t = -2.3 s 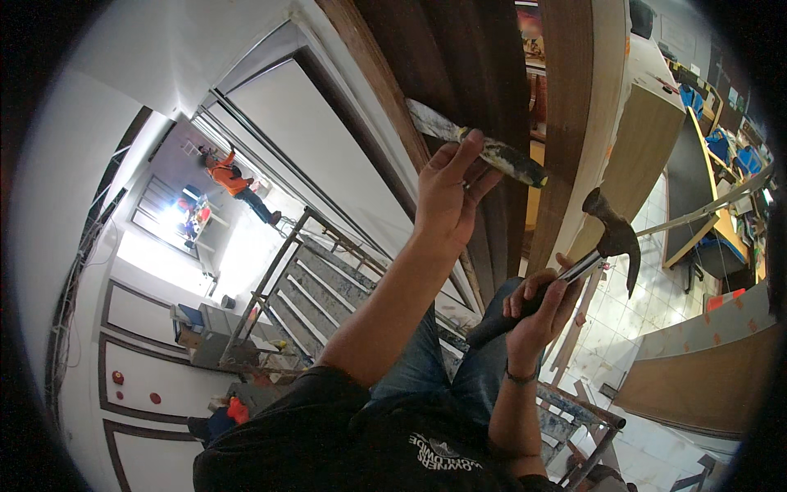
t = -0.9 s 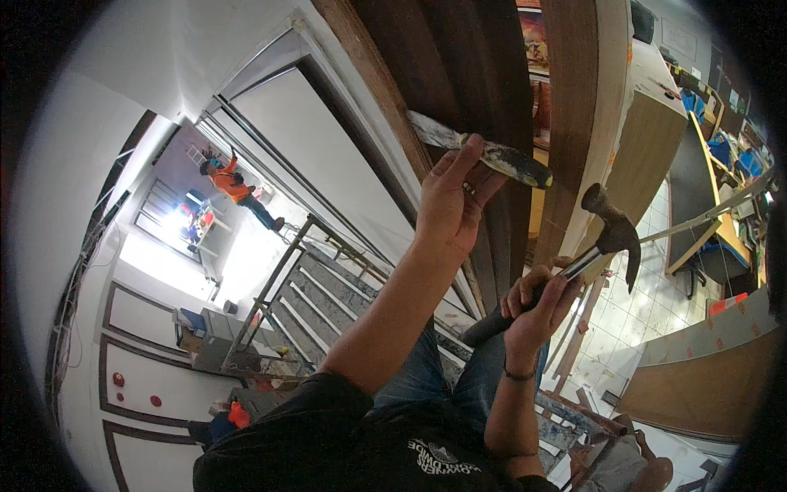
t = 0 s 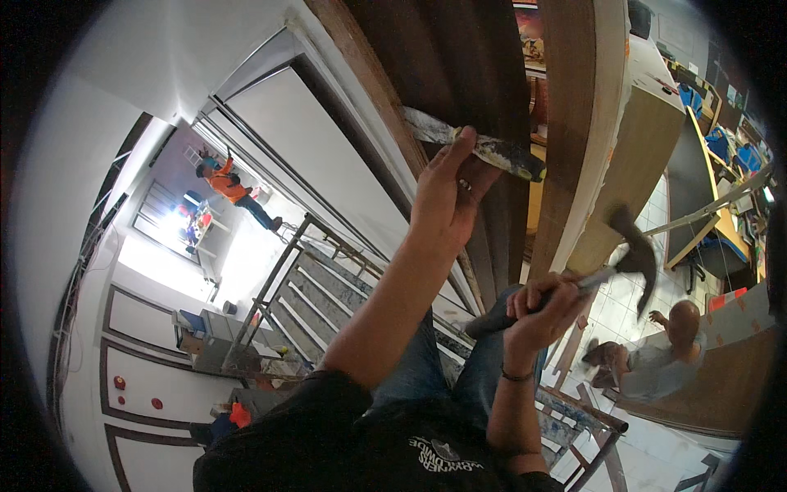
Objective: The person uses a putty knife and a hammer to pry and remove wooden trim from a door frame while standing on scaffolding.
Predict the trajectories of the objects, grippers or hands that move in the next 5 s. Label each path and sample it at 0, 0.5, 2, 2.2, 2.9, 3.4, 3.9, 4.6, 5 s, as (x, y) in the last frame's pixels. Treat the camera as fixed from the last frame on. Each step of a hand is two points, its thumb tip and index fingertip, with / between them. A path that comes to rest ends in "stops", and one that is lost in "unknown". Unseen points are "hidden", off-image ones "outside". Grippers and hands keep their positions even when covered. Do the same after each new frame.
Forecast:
paint-stained putty knife: (475, 144) (475, 146) (480, 147) (474, 150) (432, 196) (435, 227) (462, 231) (474, 209) (461, 223)
claw hammer: (580, 287) (556, 271) (565, 306) (544, 280) (574, 213) (577, 208) (576, 209) (532, 293) (539, 294)
left hand: (464, 136)/(473, 141) (465, 133)/(471, 136) (471, 141)/(481, 141) (472, 135)/(485, 142) (442, 156)/(442, 168) (441, 186)/(438, 196) (481, 228)/(486, 236) (464, 179)/(484, 191) (454, 185)/(456, 203)
right hand: (570, 282)/(555, 280) (549, 277)/(533, 276) (547, 279)/(524, 284) (535, 279)/(517, 290) (563, 210)/(543, 223) (561, 202)/(541, 193) (564, 204)/(548, 199) (530, 297)/(514, 307) (532, 295)/(517, 305)

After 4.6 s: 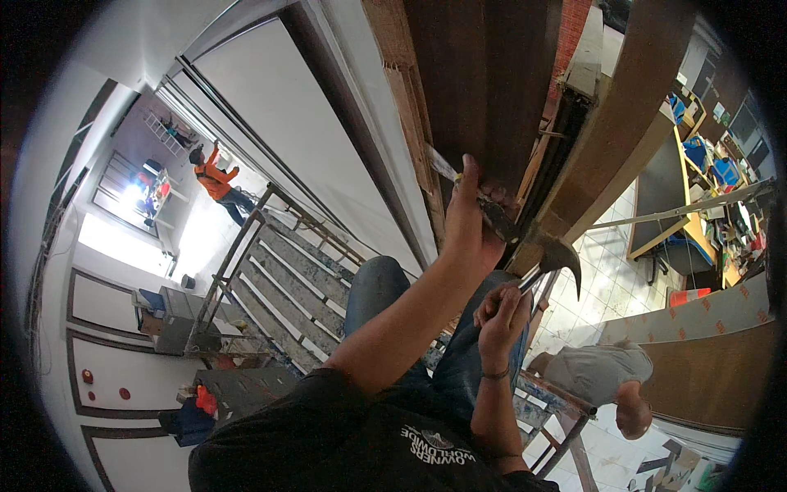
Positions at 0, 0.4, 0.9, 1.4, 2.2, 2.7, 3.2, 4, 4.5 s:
paint-stained putty knife: (473, 194) (460, 210) (404, 211) (346, 121) (342, 98) (352, 95) (291, 179) (325, 301) (376, 303)
claw hammer: (524, 285) (530, 286) (525, 285) (523, 291) (486, 290) (489, 287) (490, 286) (497, 290) (503, 301)
light wooden trim strip: (412, 129) (412, 129) (412, 129) (412, 129) (399, 133) (402, 135) (380, 232) hidden hidden
left hand: (465, 161)/(485, 176) (455, 167)/(455, 187) (413, 211)/(408, 222) (396, 116)/(381, 113) (385, 91)/(378, 95) (387, 91)/(375, 95) (310, 160)/(317, 153) (330, 308)/(322, 306) (375, 310)/(364, 309)
right hand: (523, 290)/(504, 298) (524, 287)/(506, 296) (519, 291)/(503, 299) (515, 288)/(503, 299) (473, 289)/(472, 297) (474, 289)/(473, 295) (475, 290)/(473, 295) (486, 292)/(486, 304) (476, 291)/(480, 300)

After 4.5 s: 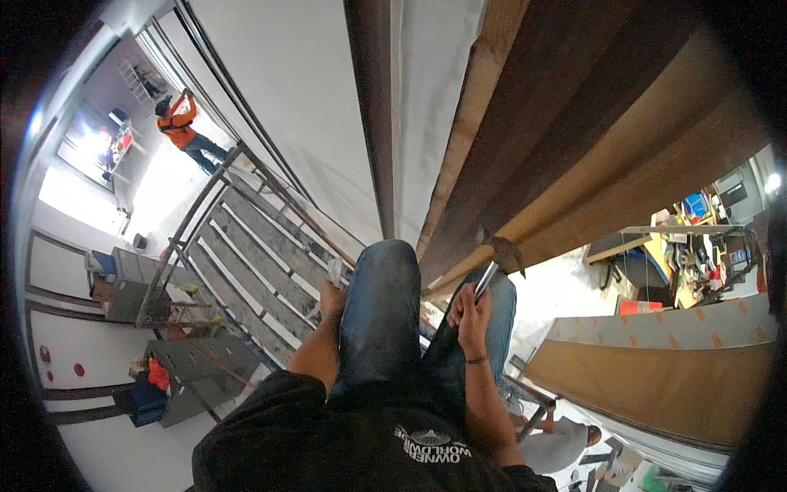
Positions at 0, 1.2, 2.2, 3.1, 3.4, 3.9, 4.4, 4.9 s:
paint-stained putty knife: (334, 278) (558, 88) (565, 83) (572, 83) (568, 84) (569, 81) (569, 82) (577, 83)
claw hammer: (481, 285) (482, 279) (503, 284) (502, 280) (503, 279) (531, 279) (553, 272) (597, 263)
left hand: (334, 286)/(321, 284) (567, 93)/(566, 102) (577, 83)/(570, 91) (582, 81)/(580, 93) (581, 84)/(578, 97) (582, 83)/(576, 92) (579, 79)/(576, 87) (591, 84)/(587, 89)
right hand: (455, 274)/(457, 283) (473, 284)/(466, 283) (497, 286)/(487, 285) (497, 283)/(487, 280) (499, 283)/(489, 278) (526, 285)/(521, 261) (551, 281)/(544, 247) (601, 269)/(588, 232)

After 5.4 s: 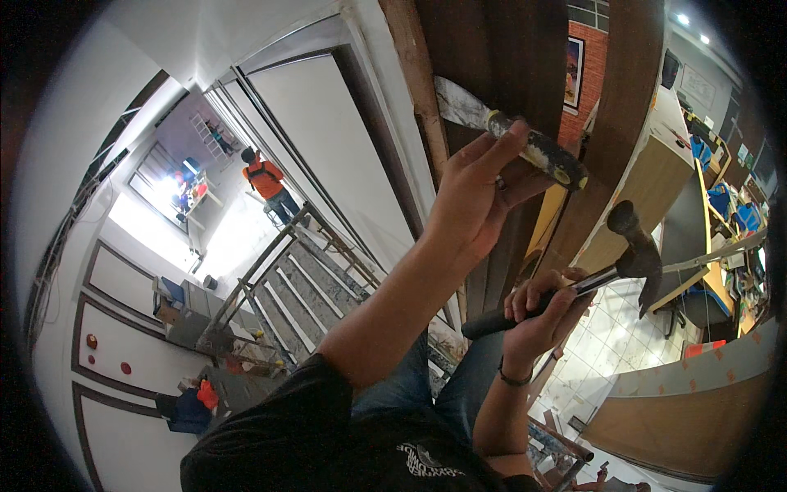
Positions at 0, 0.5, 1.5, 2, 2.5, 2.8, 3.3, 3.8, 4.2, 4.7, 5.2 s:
claw hammer: (577, 289) (578, 288) (574, 286) (577, 279) (576, 278) (574, 279) (576, 276) (574, 274) (565, 272) (569, 273) (576, 276)
right hand: (573, 290)/(566, 270) (573, 293)/(569, 267) (574, 291)/(565, 266) (573, 280)/(567, 257) (574, 283)/(563, 257) (576, 283)/(565, 261) (573, 282)/(566, 255) (571, 279)/(562, 256) (560, 273)/(551, 257) (563, 277)/(556, 255) (584, 285)/(574, 269)

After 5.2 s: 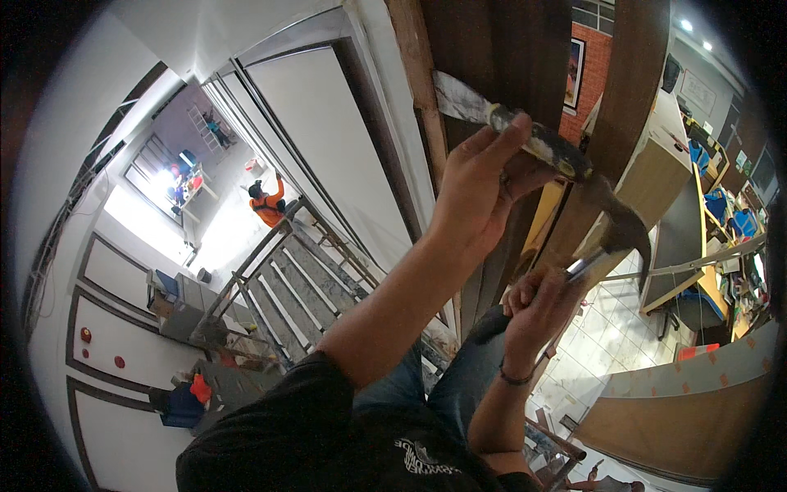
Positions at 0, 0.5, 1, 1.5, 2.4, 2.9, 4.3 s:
claw hammer: (571, 273) (603, 309) (571, 271) (581, 290) (607, 299) (600, 293) (624, 337)
left hand: (517, 121)/(533, 128) (513, 115)/(529, 128) (515, 118)/(532, 126) (507, 114)/(524, 124) (521, 140)/(531, 144) (513, 120)/(533, 128) (520, 116)/(535, 128)
right hand: (579, 283)/(569, 266) (600, 303)/(576, 303) (559, 260)/(540, 273) (577, 292)/(554, 292) (617, 295)/(591, 298) (600, 289)/(575, 293) (642, 329)/(612, 328)

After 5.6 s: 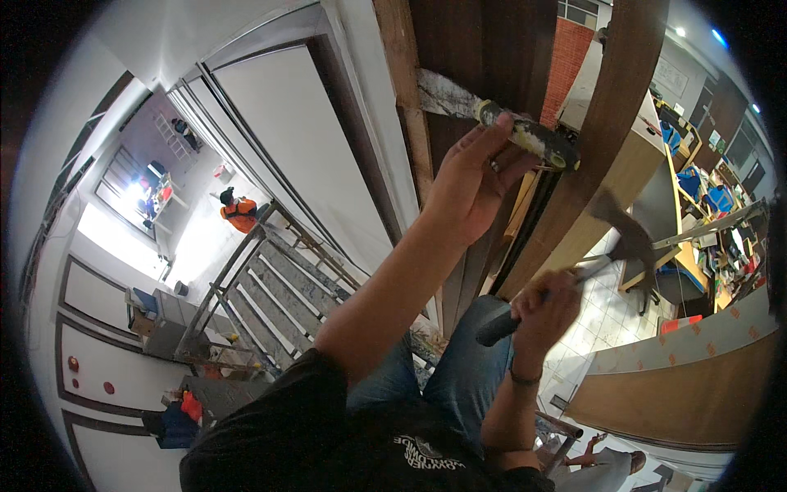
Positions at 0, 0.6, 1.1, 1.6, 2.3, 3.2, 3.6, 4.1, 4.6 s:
paint-stained putty knife: (497, 117) (499, 116) (495, 117) (502, 121) (502, 117) (498, 116) (485, 137) (444, 159) (420, 176)
claw hammer: (573, 278) (557, 254) (581, 288) (577, 284) (561, 256) (580, 255) (587, 218) (581, 225) (577, 225)
left hand: (499, 119)/(515, 120) (491, 111)/(515, 115) (490, 114)/(517, 116) (497, 114)/(523, 117) (494, 109)/(522, 115) (479, 103)/(510, 112) (463, 114)/(489, 122) (415, 125)/(440, 135) (409, 152)/(423, 167)
right hand: (571, 279)/(548, 275) (542, 259)/(527, 262) (590, 289)/(566, 282) (590, 279)/(561, 277) (544, 252)/(533, 257) (575, 260)/(552, 271) (584, 220)/(561, 230) (581, 225)/(555, 234) (573, 225)/(553, 235)

